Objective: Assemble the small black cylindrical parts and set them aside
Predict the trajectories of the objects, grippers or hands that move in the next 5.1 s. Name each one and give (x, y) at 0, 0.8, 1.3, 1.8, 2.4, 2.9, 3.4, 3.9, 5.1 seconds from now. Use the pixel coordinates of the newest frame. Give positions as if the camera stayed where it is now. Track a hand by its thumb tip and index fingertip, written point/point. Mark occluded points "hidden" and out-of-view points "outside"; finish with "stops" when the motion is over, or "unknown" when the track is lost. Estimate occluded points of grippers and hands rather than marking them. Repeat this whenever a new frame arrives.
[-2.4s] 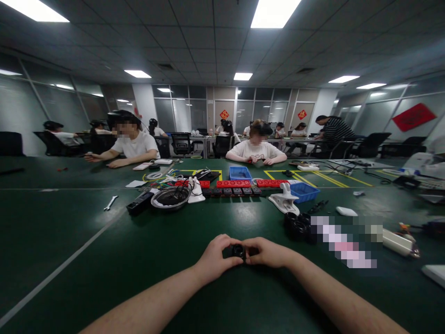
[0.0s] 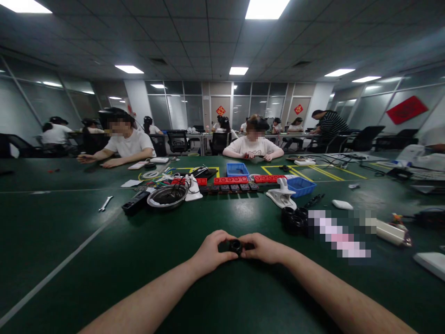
right hand: (242, 256)/(238, 254) (236, 265)/(236, 245) (239, 266)/(243, 252) (235, 265)/(235, 243) (235, 259)/(241, 249) (242, 261)/(236, 248) (236, 262)/(241, 250) (242, 261)/(236, 249) (242, 261)/(240, 252)

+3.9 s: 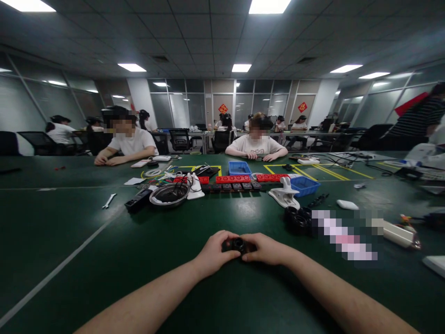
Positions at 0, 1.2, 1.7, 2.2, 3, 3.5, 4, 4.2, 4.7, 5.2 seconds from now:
right hand: (244, 260)/(238, 248) (244, 260)/(242, 251) (235, 262)/(241, 250) (244, 260)/(242, 254) (247, 266)/(236, 248) (239, 263)/(244, 251) (247, 266)/(241, 253) (247, 263)/(246, 255) (234, 262)/(243, 251) (246, 262)/(237, 251)

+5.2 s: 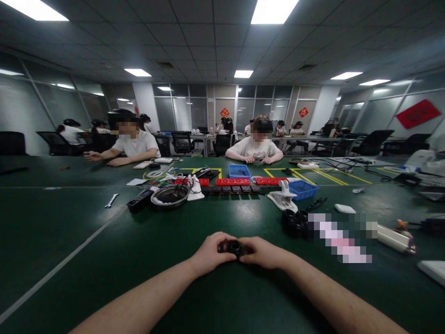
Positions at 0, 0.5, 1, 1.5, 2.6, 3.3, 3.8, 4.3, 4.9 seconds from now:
right hand: (242, 262)/(234, 251) (232, 257)/(240, 250) (239, 261)/(233, 243) (236, 264)/(242, 252) (233, 259)/(239, 253) (238, 263)/(242, 253) (237, 267)/(238, 246) (241, 260)/(240, 251) (234, 268)/(238, 247)

